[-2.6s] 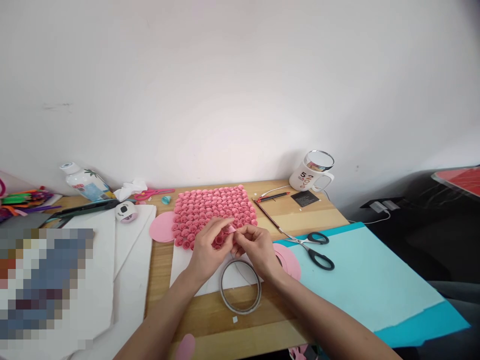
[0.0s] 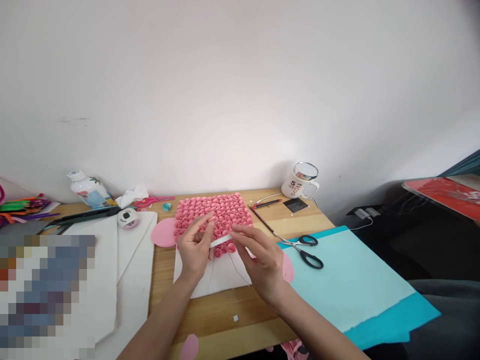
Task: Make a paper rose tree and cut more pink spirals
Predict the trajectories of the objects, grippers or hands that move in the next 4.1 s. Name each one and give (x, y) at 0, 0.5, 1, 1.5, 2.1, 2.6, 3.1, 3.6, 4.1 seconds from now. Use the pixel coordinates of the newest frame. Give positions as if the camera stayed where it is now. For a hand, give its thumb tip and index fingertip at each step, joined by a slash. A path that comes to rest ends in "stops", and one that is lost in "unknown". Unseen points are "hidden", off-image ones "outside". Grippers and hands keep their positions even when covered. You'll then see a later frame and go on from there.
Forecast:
small pink paper rose: (211, 220) (199, 218) (198, 215) (197, 216) (201, 217) (243, 247) (248, 281) (245, 255) (237, 240)
roll of double-sided tape: (223, 241) (216, 234) (216, 232) (214, 232) (218, 235) (238, 279) (240, 286) (237, 294) (237, 294)
black-handled scissors: (301, 248) (297, 248) (284, 238) (233, 250) (244, 249) (290, 255) (292, 261) (288, 255) (288, 255)
left hand: (214, 224)/(213, 215) (201, 218)/(195, 208) (200, 218)/(195, 208) (200, 218)/(194, 208) (203, 220)/(198, 210) (243, 250)/(248, 246) (250, 284)/(259, 284) (250, 258)/(255, 256) (240, 240)/(241, 235)
right hand: (237, 242)/(224, 239) (319, 254)/(297, 239) (287, 250)/(280, 225) (230, 264)/(226, 236) (236, 255)/(234, 249) (307, 262)/(280, 249) (275, 245)/(271, 247) (273, 244)/(273, 249) (256, 239)/(259, 248)

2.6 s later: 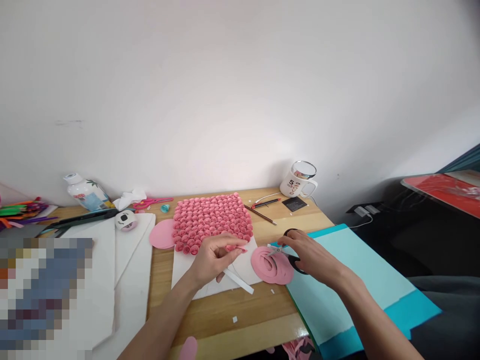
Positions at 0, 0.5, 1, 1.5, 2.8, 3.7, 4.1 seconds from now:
small pink paper rose: (241, 248) (246, 282) (243, 256) (235, 240) (233, 240) (228, 233) (227, 234)
roll of double-sided tape: (237, 280) (239, 287) (236, 296) stops
left hand: (241, 251)/(246, 247) (248, 285)/(258, 285) (248, 259)/(253, 257) (238, 241)/(240, 236) (236, 240)/(238, 237) (229, 233)/(234, 231) (229, 234)/(232, 232)
right hand: (307, 261)/(279, 249) (275, 245)/(270, 247) (272, 244)/(272, 249) (254, 240)/(258, 248) (240, 241)/(239, 248) (229, 232)/(234, 222) (232, 232)/(235, 231)

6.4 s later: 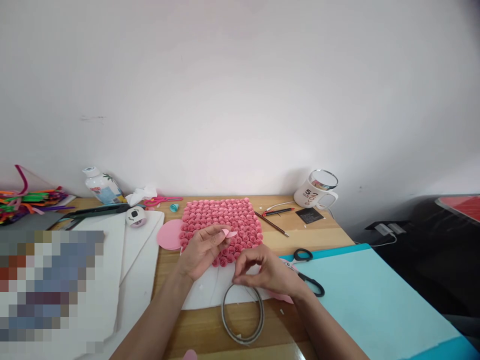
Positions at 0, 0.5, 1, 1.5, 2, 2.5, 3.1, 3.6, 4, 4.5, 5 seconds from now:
small pink paper rose: (229, 234) (235, 241) (235, 240) (237, 245) (237, 244) (235, 241) (237, 243) (248, 247) (248, 248) stops
left hand: (228, 236)/(229, 230) (234, 241)/(236, 238) (236, 242)/(237, 241) (241, 248)/(241, 247) (240, 244)/(236, 243) (239, 239)/(240, 243) (240, 239)/(240, 239) (246, 253)/(251, 250) (243, 251)/(247, 252) (242, 249)/(247, 243) (237, 243)/(242, 233)
right hand: (234, 278)/(236, 278) (246, 244)/(241, 248) (244, 246)/(239, 250) (244, 243)/(242, 246) (239, 247)/(235, 243) (240, 245)/(237, 243) (255, 247)/(255, 250) (251, 251)/(251, 256) (250, 252)/(250, 257) (252, 256)/(247, 252) (256, 263)/(244, 253)

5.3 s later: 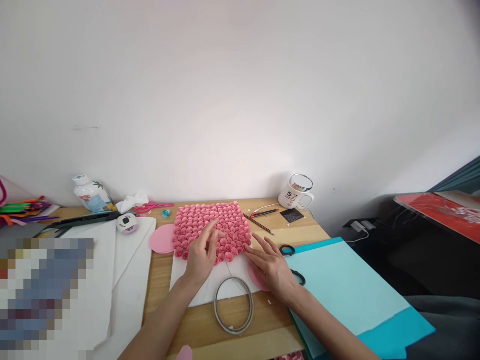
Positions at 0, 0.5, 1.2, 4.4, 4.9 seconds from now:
roll of double-sided tape: (233, 305) (252, 286) (288, 254) (284, 254) (284, 254)
smartphone: (45, 289) (45, 289) (45, 289) (239, 192) (254, 181)
white charging cable: (265, 206) (265, 206) (265, 206) (272, 202) (325, 223)
left hand: (216, 233)/(218, 219) (198, 227)/(204, 209) (153, 239)/(141, 221) (251, 185)/(240, 187) (270, 185)/(253, 176)
right hand: (254, 258)/(244, 256) (261, 264)/(260, 270) (279, 225)/(279, 232) (262, 202)/(259, 204) (308, 181)/(309, 182)

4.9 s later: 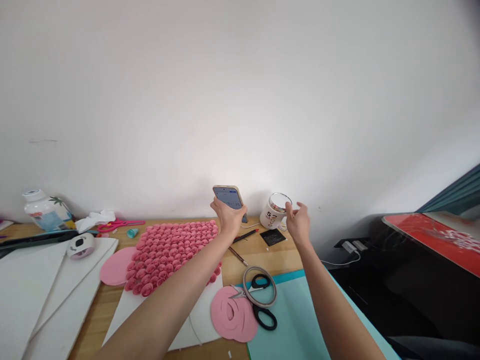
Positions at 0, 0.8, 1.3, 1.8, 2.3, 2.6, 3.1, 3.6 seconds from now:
smartphone: (231, 202) (261, 218) (274, 224) (276, 231) (279, 239) stops
white lidded mug: (275, 212) (333, 213) (356, 239) (352, 233) (277, 206) (244, 208) (241, 213) (240, 213)
right hand: (286, 204)/(289, 205) (369, 209)/(349, 219) (423, 247)/(379, 247) (413, 245)/(373, 246) (295, 198)/(286, 207) (250, 206)/(250, 207) (245, 212)/(248, 212) (240, 263)/(233, 261)

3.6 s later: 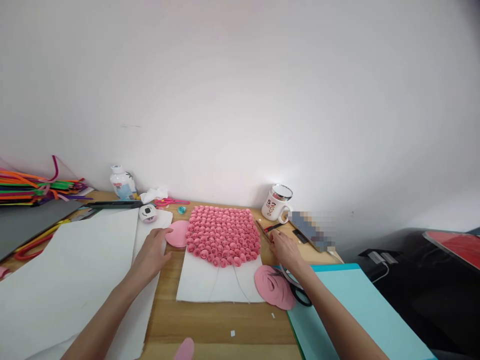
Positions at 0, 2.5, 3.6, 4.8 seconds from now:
black marker with orange end: hidden (153, 202) (276, 261) (287, 287)
black marker cap: hidden hidden (241, 265) (176, 268)
left hand: (168, 250)/(173, 233) (149, 204)/(148, 203) (245, 272)/(237, 278) (188, 263)/(183, 272)
right hand: (276, 245)/(269, 242) (273, 287)/(273, 282) (268, 256)/(263, 258) (276, 296)/(273, 284)

